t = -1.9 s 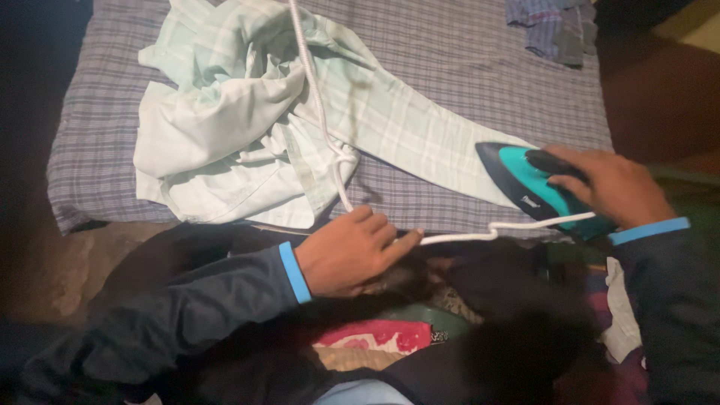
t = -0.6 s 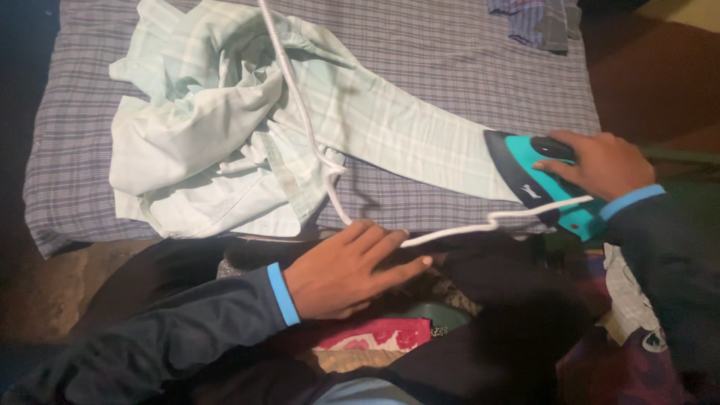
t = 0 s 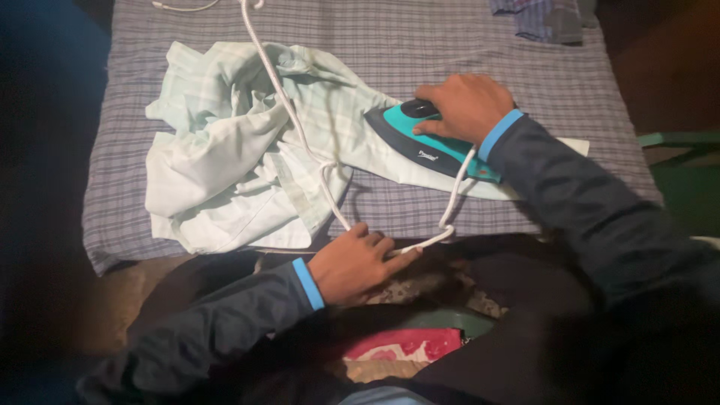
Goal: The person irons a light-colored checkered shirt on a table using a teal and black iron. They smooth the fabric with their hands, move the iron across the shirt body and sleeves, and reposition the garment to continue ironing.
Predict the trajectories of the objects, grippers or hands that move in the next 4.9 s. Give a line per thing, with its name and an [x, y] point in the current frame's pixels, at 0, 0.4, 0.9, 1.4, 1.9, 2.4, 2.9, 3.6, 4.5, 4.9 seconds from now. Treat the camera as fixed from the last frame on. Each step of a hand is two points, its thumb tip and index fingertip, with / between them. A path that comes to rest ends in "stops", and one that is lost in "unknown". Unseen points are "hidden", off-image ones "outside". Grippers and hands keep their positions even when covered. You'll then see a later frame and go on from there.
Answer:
teal and black iron: [428, 139] [530, 170] [462, 157] [435, 160] [502, 174] [398, 149] [509, 179] [411, 153] [505, 181] [408, 173]
white power cord: [336, 211] [334, 210] [323, 210] [319, 209] [312, 222] [300, 212] [293, 197] [237, 164] [270, 185] [275, 188]
left hand: [379, 289]/[421, 247] [374, 302]/[418, 250] [369, 294]/[391, 246] [364, 283]/[391, 233] [362, 305]/[387, 248] [352, 293]/[373, 243] [363, 258]/[375, 204] [314, 175]/[284, 153] [362, 243]/[345, 193] [357, 245]/[344, 198]
right hand: [419, 136]/[424, 101] [525, 162]/[527, 132] [461, 153]/[461, 123] [427, 154]/[428, 125] [496, 171]/[502, 141] [387, 147]/[390, 114] [495, 169]/[505, 138] [398, 148]/[403, 119] [502, 182]/[505, 146] [402, 179]/[401, 145]

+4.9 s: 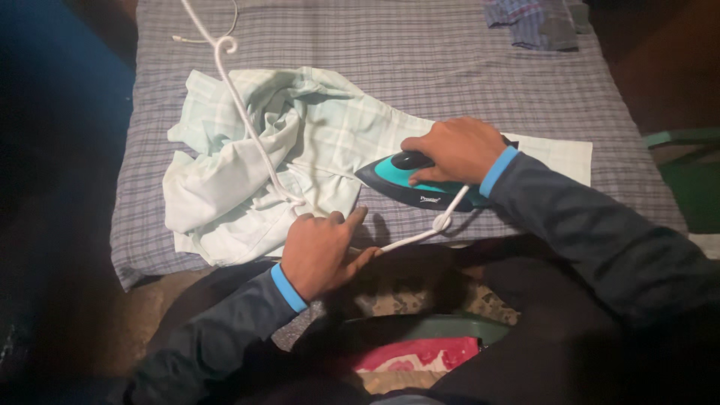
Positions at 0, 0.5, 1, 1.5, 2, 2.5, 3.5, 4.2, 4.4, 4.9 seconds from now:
teal and black iron: [421, 180] [536, 184] [537, 164] [545, 187] [464, 136] [496, 181] [469, 179] [427, 178] [427, 188] [366, 167]
white power cord: [292, 202] [306, 210] [302, 208] [304, 221] [303, 198] [299, 222] [305, 232] [317, 218] [308, 235] [303, 222]
left hand: [374, 253]/[359, 208] [372, 288]/[388, 244] [368, 279]/[382, 232] [367, 300]/[384, 245] [358, 270]/[373, 227] [369, 305]/[381, 250] [378, 313]/[390, 263] [377, 291]/[393, 243] [368, 308]/[384, 253] [379, 292]/[380, 241]
right hand: [415, 186]/[411, 152] [523, 172]/[539, 142] [525, 143]/[551, 113] [532, 173]/[554, 147] [451, 125]/[462, 95] [480, 172]/[495, 144] [458, 176]/[473, 148] [410, 173]/[424, 144] [416, 187]/[427, 157] [347, 164]/[360, 132]

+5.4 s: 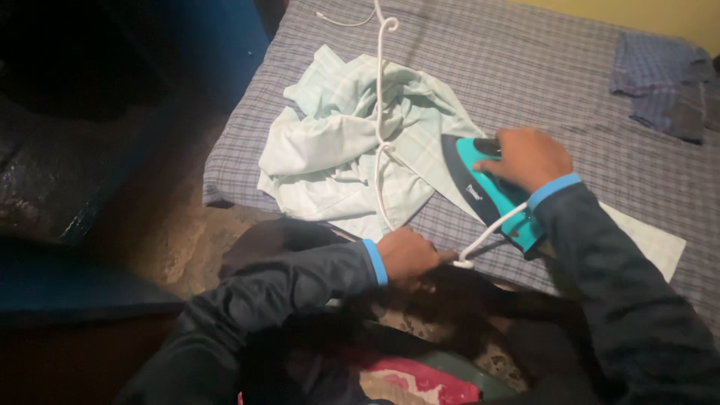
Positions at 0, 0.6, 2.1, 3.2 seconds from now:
teal and black iron: [488, 189] [453, 166] [492, 192] [524, 210]
white power cord: [379, 199] [371, 200] [355, 208] [367, 207]
left hand: [428, 289]/[450, 254] [427, 291]/[448, 246] [408, 311]/[435, 260] [414, 315]/[449, 264]
right hand: [473, 167]/[496, 148] [443, 148]/[464, 130] [480, 171]/[502, 156] [515, 188]/[542, 174]

